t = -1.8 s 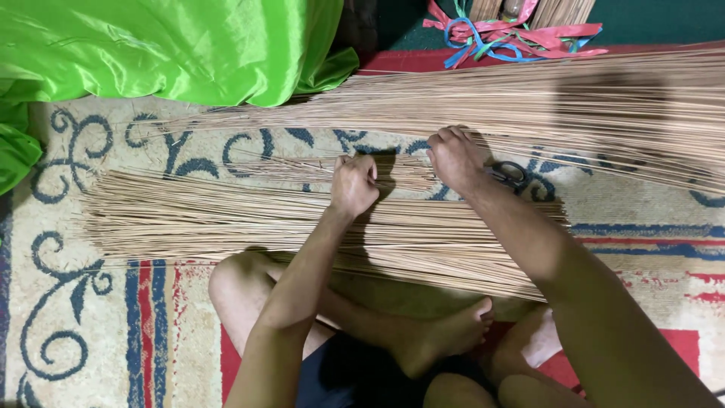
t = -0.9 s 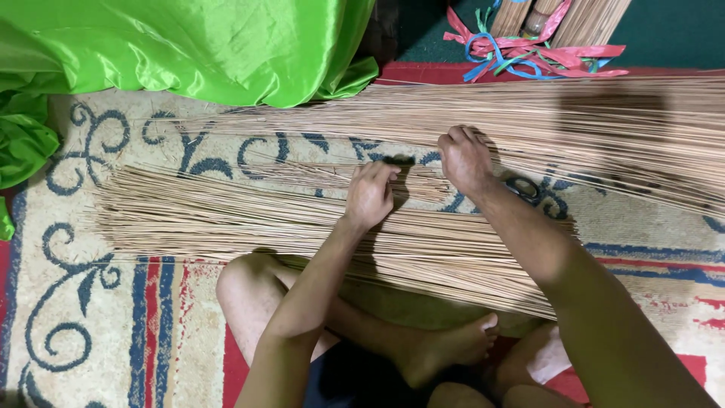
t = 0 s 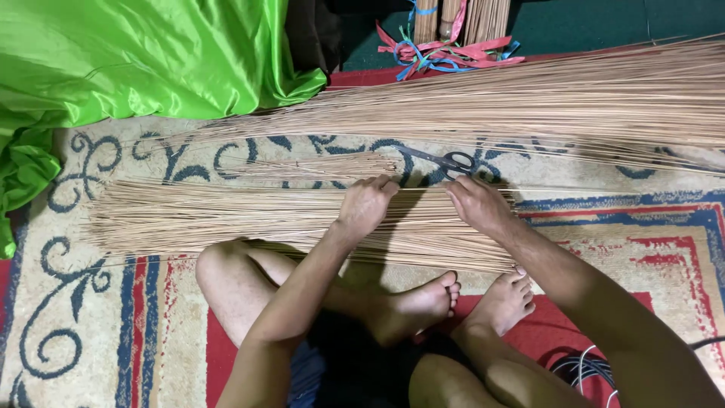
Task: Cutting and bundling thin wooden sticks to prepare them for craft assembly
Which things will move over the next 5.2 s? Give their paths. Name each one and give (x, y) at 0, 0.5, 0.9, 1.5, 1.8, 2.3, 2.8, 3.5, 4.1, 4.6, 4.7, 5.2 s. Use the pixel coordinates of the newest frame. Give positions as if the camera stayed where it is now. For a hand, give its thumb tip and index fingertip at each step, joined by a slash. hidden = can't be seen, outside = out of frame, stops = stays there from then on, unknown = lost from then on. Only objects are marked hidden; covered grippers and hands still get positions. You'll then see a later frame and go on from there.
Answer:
few thin wooden sticks: (431, 188) (368, 192) (324, 194) (322, 195) (326, 200) (338, 207) (334, 212) (336, 205) (336, 205) (336, 203) (337, 204) (355, 202)
left hand: (390, 193)/(392, 196) (416, 202)/(414, 201) (372, 202)/(369, 202) (385, 207)/(382, 207) (418, 200)/(419, 202) (441, 205)/(440, 207) (440, 209)/(439, 211) (419, 197)/(422, 197) (417, 192)/(422, 190) (420, 192)/(424, 191) (411, 192)/(414, 197) (423, 199)/(426, 203)
right hand: (448, 193)/(446, 190) (431, 200)/(429, 197) (466, 201)/(464, 198) (466, 208)/(466, 207) (468, 205)/(460, 204) (513, 218)/(515, 217) (507, 216)/(505, 216) (515, 190)/(517, 178) (508, 168)/(520, 153) (509, 165)/(523, 150) (517, 163)/(531, 147) (476, 176)/(475, 159)

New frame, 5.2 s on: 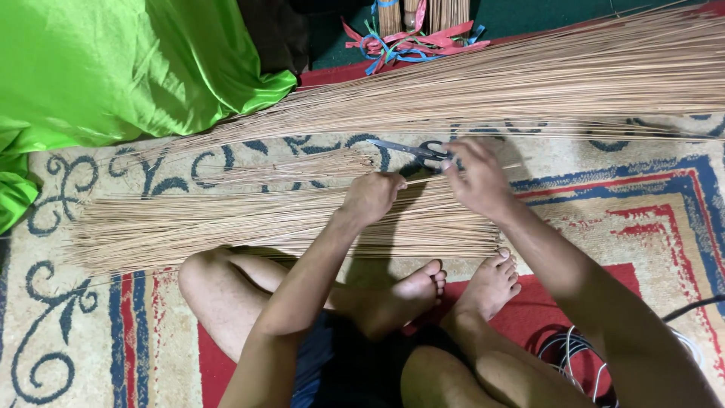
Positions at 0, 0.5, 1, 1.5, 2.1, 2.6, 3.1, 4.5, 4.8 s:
few thin wooden sticks: (328, 198) (353, 190) (383, 194) (432, 192) (458, 189) (473, 183) (488, 194) (479, 195) (473, 201)
left hand: (396, 190)/(399, 194) (370, 194)/(375, 195) (383, 203)/(387, 200) (392, 210)/(397, 203) (387, 213)/(392, 207) (368, 212)/(373, 205) (388, 214)/(391, 209) (352, 200)/(335, 178) (361, 180)/(365, 166)
right hand: (444, 162)/(440, 145) (456, 187)/(452, 185) (437, 194)/(432, 194) (422, 204)/(423, 202) (434, 204)/(428, 198) (461, 197)/(456, 191) (443, 204)/(436, 203) (405, 189)/(404, 196) (383, 187)/(380, 196)

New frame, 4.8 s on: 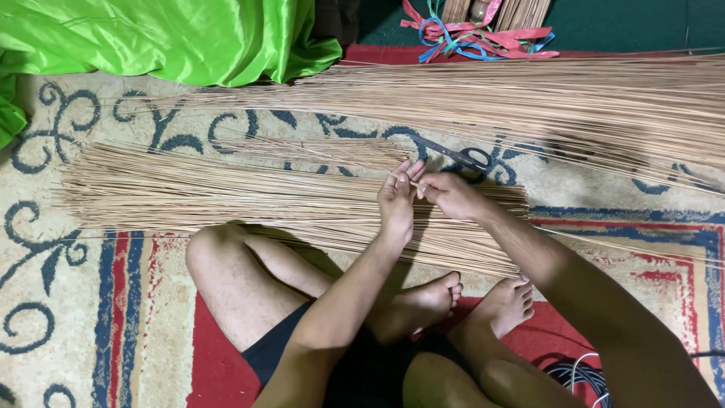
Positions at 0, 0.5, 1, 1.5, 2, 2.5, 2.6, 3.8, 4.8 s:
black-handled scissors: (458, 156) (455, 157) (467, 142) (422, 161) (414, 160) (411, 164) (409, 164) (468, 152) (468, 152)
few thin wooden sticks: (521, 223) (506, 212) (506, 211) (500, 218) (494, 217) (494, 217) (494, 217) (530, 215) (535, 218)
left hand: (401, 176)/(408, 161) (397, 180)/(395, 165) (397, 173)/(401, 167) (402, 173)/(408, 164) (402, 172)/(409, 166) (399, 178)/(406, 173) (401, 177)/(408, 171) (358, 165)/(361, 155) (375, 191)/(376, 190)
right hand: (424, 188)/(419, 197) (471, 174)/(479, 160) (484, 165)/(490, 150) (443, 175)/(457, 166) (439, 170)/(446, 162) (427, 177)/(437, 162) (426, 175)/(436, 161) (447, 196)/(444, 202) (472, 214)/(468, 212)

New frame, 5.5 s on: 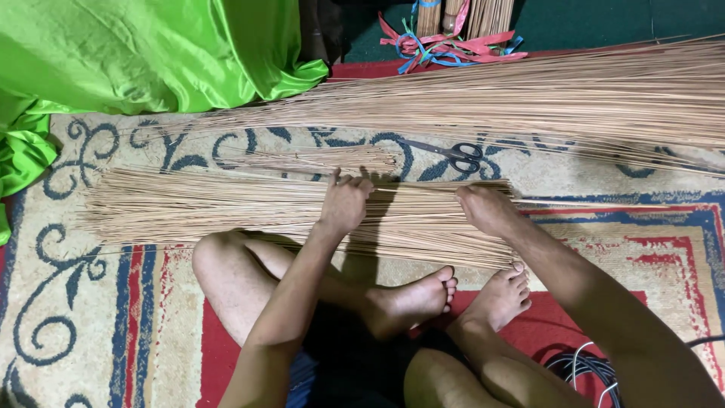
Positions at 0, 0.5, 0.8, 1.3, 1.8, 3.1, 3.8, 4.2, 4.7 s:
few thin wooden sticks: (481, 197) (432, 195) (391, 192) (328, 204) hidden hidden hidden hidden hidden
left hand: (363, 197)/(367, 195) (383, 202)/(388, 201) (386, 203)/(387, 200) (374, 206)/(380, 209) (381, 211)/(385, 212) (340, 152)/(334, 138) (336, 143)/(332, 135) (337, 142)/(333, 142) (341, 148)/(336, 149)
right hand: (462, 203)/(456, 199) (448, 207)/(447, 206) (456, 205)/(454, 201) (452, 215)/(446, 207) (462, 212)/(459, 211) (406, 179)/(407, 174) (378, 149)/(378, 143) (376, 140)/(377, 133) (381, 133)/(382, 130)

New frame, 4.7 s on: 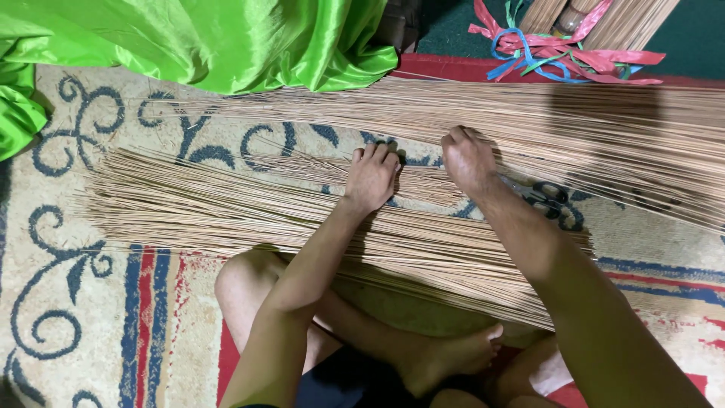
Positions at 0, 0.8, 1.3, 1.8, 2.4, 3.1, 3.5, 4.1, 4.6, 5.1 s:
few thin wooden sticks: (464, 147) (515, 219) (520, 244) (499, 241) (465, 243) (389, 232) (360, 234) (370, 231) (363, 226) (378, 232)
left hand: (400, 168)/(392, 167) (451, 233)/(462, 221) (422, 236)/(430, 231) (441, 243)/(446, 239) (458, 251)/(465, 251) (456, 259)/(461, 259) (451, 257)/(450, 255) (443, 253)/(452, 248) (428, 251)/(452, 239) (452, 246)/(453, 244)
right hand: (448, 152)/(450, 149) (474, 230)/(475, 224) (539, 253)/(536, 248) (521, 252)/(519, 248) (503, 258)/(500, 253) (502, 262)/(501, 260) (521, 263)/(521, 261) (546, 268)/(543, 259) (567, 272)/(562, 259) (597, 291)/(597, 287)

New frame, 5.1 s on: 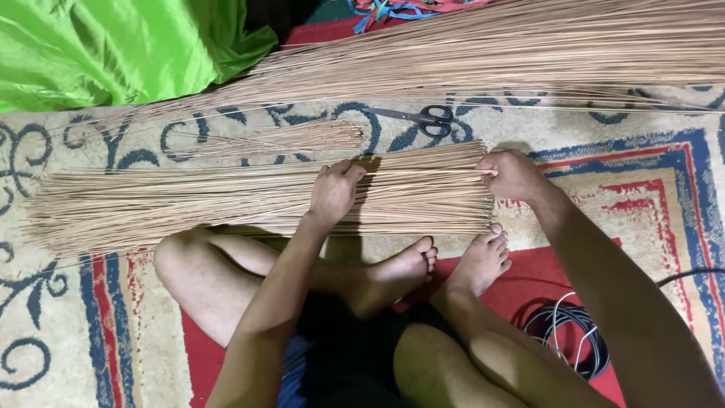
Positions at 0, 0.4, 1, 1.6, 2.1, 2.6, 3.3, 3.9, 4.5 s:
few thin wooden sticks: (289, 178) (290, 181) (287, 173) (283, 172) (282, 168) (281, 165) (313, 175) (368, 175) (433, 166)
left hand: (360, 176)/(361, 175) (358, 178)/(360, 176) (346, 171)/(351, 167) (340, 163)/(345, 163) (342, 157)/(344, 158) (341, 158)/(347, 156) (376, 181)/(384, 178) (373, 187)/(383, 181) (354, 190)/(364, 183)
right hand: (486, 177)/(486, 174) (480, 178)/(478, 173) (480, 151)/(482, 132) (477, 123)/(505, 99) (477, 117)/(494, 102) (476, 119)/(490, 103) (409, 179)/(402, 175) (412, 184)/(410, 184) (431, 177)/(424, 175)

